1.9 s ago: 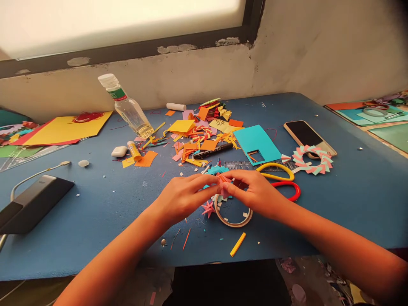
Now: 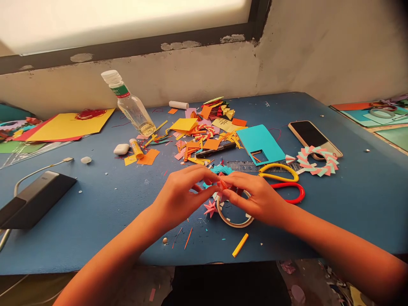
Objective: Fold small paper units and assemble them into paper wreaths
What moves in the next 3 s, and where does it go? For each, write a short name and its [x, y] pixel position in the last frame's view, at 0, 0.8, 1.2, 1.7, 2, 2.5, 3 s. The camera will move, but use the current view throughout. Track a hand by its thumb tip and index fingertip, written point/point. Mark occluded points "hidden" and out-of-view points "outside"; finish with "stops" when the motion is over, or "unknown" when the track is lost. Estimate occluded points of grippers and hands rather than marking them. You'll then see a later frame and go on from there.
orange and pink folded paper piece: [221, 185] [221, 188] [225, 192] [233, 191] [229, 190] [223, 182] [225, 190]
scissors with red and yellow handles: [266, 176] [266, 176] [266, 176] [266, 176] [266, 176] [266, 176] [257, 179]
left hand: [220, 188]/[221, 185] [221, 184]/[220, 183] [226, 195]/[222, 183] [223, 197]/[229, 186] [221, 193]/[225, 190] [214, 186]/[216, 184] [222, 193]/[223, 189]
right hand: [224, 194]/[215, 189] [225, 197]/[211, 181] [228, 197]/[212, 176] [236, 184]/[223, 168] [233, 185]/[226, 181] [232, 174]/[221, 172] [269, 187]/[264, 178]

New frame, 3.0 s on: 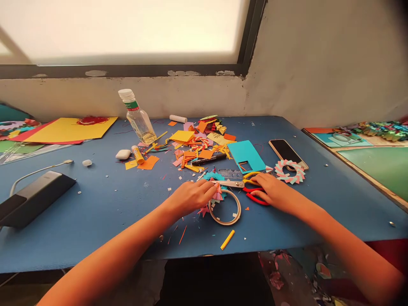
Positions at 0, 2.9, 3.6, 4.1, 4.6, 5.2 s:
orange and pink folded paper piece: [217, 192] [229, 197] [230, 200] [231, 200] stops
scissors with red and yellow handles: [243, 184] hidden [254, 253] stops
left hand: [214, 194]/[215, 192] [228, 204]/[224, 198] [230, 206]/[228, 202] [231, 208]/[234, 202] [230, 208]/[235, 204] [229, 209]/[235, 206]

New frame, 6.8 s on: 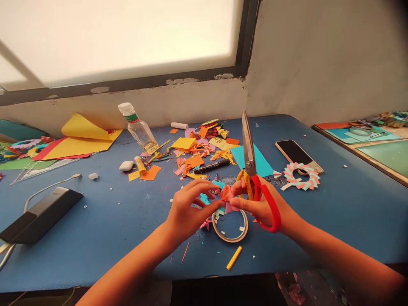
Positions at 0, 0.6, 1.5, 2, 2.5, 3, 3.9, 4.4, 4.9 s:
orange and pink folded paper piece: [227, 196] [227, 199] [227, 200] [227, 200] [226, 204] [230, 198] [217, 197] [218, 202] [218, 205]
scissors with red and yellow handles: [251, 173] [248, 188] [246, 191] [246, 195] [244, 189] [256, 175] [264, 223] [268, 248] [270, 250]
left hand: [220, 202]/[220, 190] [223, 207]/[224, 204] [223, 206]/[226, 204] [221, 209]/[226, 203] [220, 203]/[223, 203] [222, 209]/[228, 202] [218, 207]/[223, 185] [216, 207]/[225, 191] [218, 211]/[227, 194]
right hand: [229, 201]/[236, 194] [228, 210]/[240, 198] [226, 209]/[240, 199] [226, 209]/[241, 201] [226, 214]/[240, 203] [234, 195]/[231, 201] unknown

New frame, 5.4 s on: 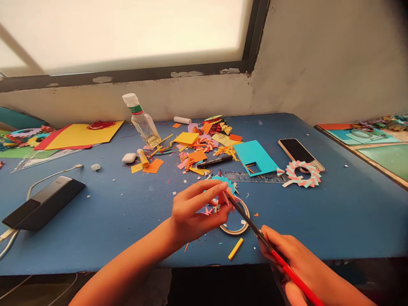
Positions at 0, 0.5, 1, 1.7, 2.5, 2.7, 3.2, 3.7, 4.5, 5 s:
orange and pink folded paper piece: [226, 196] [229, 202] [229, 199] [232, 197] [231, 190] [231, 190] [230, 191] [232, 189] [232, 192] [231, 194]
scissors with red and yellow handles: [266, 243] [268, 247] [286, 220] [243, 194] stops
left hand: [225, 205]/[235, 186] [226, 208]/[239, 190] [225, 207]/[236, 184] [229, 205]/[232, 189] [225, 195]/[226, 191] [223, 198]/[227, 191] [222, 197]/[225, 190] [224, 196]/[230, 194] [225, 195]/[228, 194] [226, 194]/[224, 191]
right hand: [262, 261]/[272, 260] [258, 273]/[278, 265] [271, 228]/[277, 220] [238, 206]/[225, 178] [232, 200]/[232, 185] [230, 201]/[229, 186] [230, 200]/[229, 190] [229, 197]/[227, 185] [228, 200]/[225, 190] [227, 202]/[225, 190]

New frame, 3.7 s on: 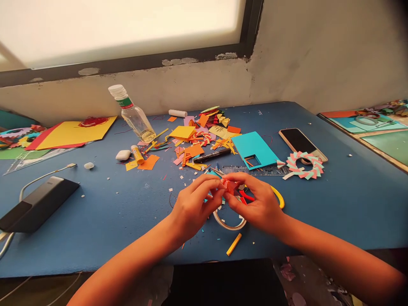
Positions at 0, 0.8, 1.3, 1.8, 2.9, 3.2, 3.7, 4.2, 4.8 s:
orange and pink folded paper piece: [228, 185] [228, 188] [227, 191] [222, 197] [226, 187] [225, 185] [226, 187] [226, 188] [228, 191]
left hand: [220, 193]/[226, 190] [221, 191]/[224, 191] [222, 191]/[219, 187] [218, 180]/[215, 177] [230, 198]/[223, 184] [224, 194]/[224, 180] [228, 198]/[233, 180] [226, 196]/[237, 184] [227, 194]/[237, 185]
right hand: [226, 194]/[223, 180] [225, 196]/[222, 186] [224, 199]/[221, 186] [224, 208]/[219, 183] [234, 190]/[231, 186] [234, 189]/[231, 189] [232, 188]/[231, 195] [232, 192]/[231, 196] [232, 191]/[231, 193]

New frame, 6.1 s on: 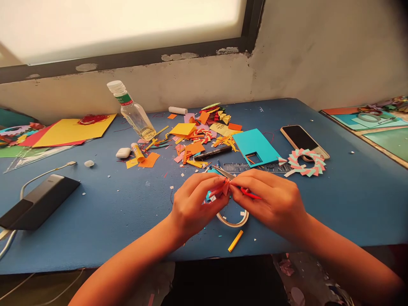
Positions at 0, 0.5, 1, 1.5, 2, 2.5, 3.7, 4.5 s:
orange and pink folded paper piece: [225, 186] [224, 186] [228, 189] [229, 192] [230, 190] [227, 187] [228, 196] [229, 186]
left hand: [223, 192]/[226, 181] [228, 191]/[227, 179] [232, 188]/[232, 182] [234, 190]/[233, 183] [234, 190]/[234, 185] [230, 192]/[235, 184] [231, 183]/[230, 182] [228, 185]/[227, 184]
right hand: [235, 188]/[231, 187] [233, 185]/[233, 190] [231, 185]/[233, 190] [233, 186]/[234, 190] [232, 185]/[233, 187] [231, 182]/[236, 183] [228, 198]/[231, 184] [237, 190]/[240, 181]

